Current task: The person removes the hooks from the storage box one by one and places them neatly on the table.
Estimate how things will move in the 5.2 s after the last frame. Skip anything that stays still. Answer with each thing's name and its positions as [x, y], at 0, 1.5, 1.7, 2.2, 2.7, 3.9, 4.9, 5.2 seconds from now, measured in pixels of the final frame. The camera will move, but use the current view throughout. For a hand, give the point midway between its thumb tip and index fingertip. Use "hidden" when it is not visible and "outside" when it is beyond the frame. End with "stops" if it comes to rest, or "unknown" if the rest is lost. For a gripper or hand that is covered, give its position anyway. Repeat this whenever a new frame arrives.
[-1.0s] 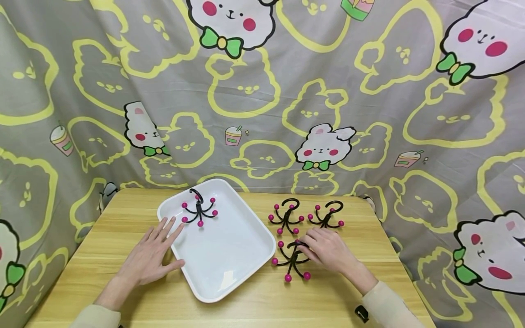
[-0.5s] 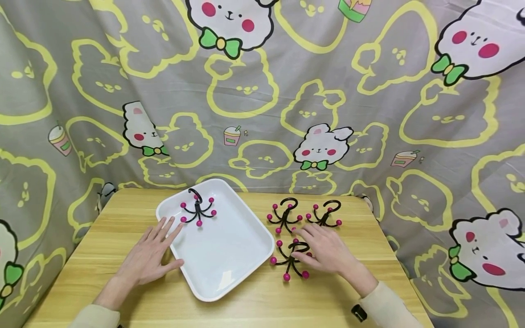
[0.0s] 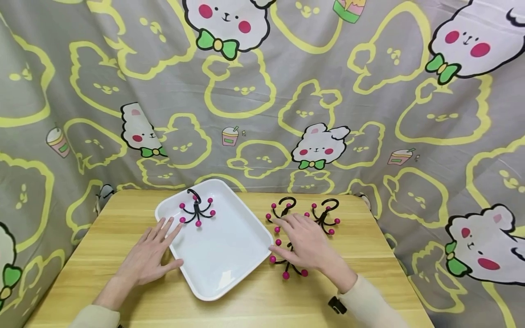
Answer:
right hand: [270, 235] [202, 212] [198, 209] [196, 198] [197, 194] [194, 197] [195, 191] [197, 187]

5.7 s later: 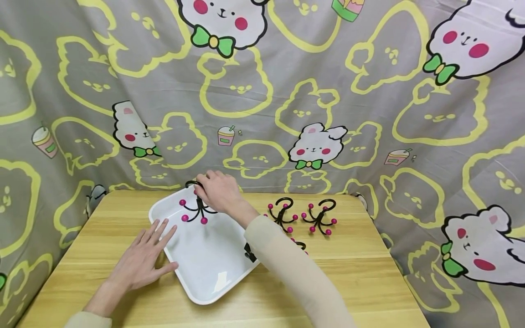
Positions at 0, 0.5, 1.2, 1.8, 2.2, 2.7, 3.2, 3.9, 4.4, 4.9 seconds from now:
black multi-prong hook with pink ball tips: [200, 203] [202, 208] [213, 213] [230, 219] [244, 217] [266, 218] [288, 221] [315, 226] [328, 235] [332, 245]
right hand: [196, 185] [197, 188] [211, 196] [230, 201] [247, 198] [271, 198] [298, 202] [330, 211] [343, 221] [345, 233]

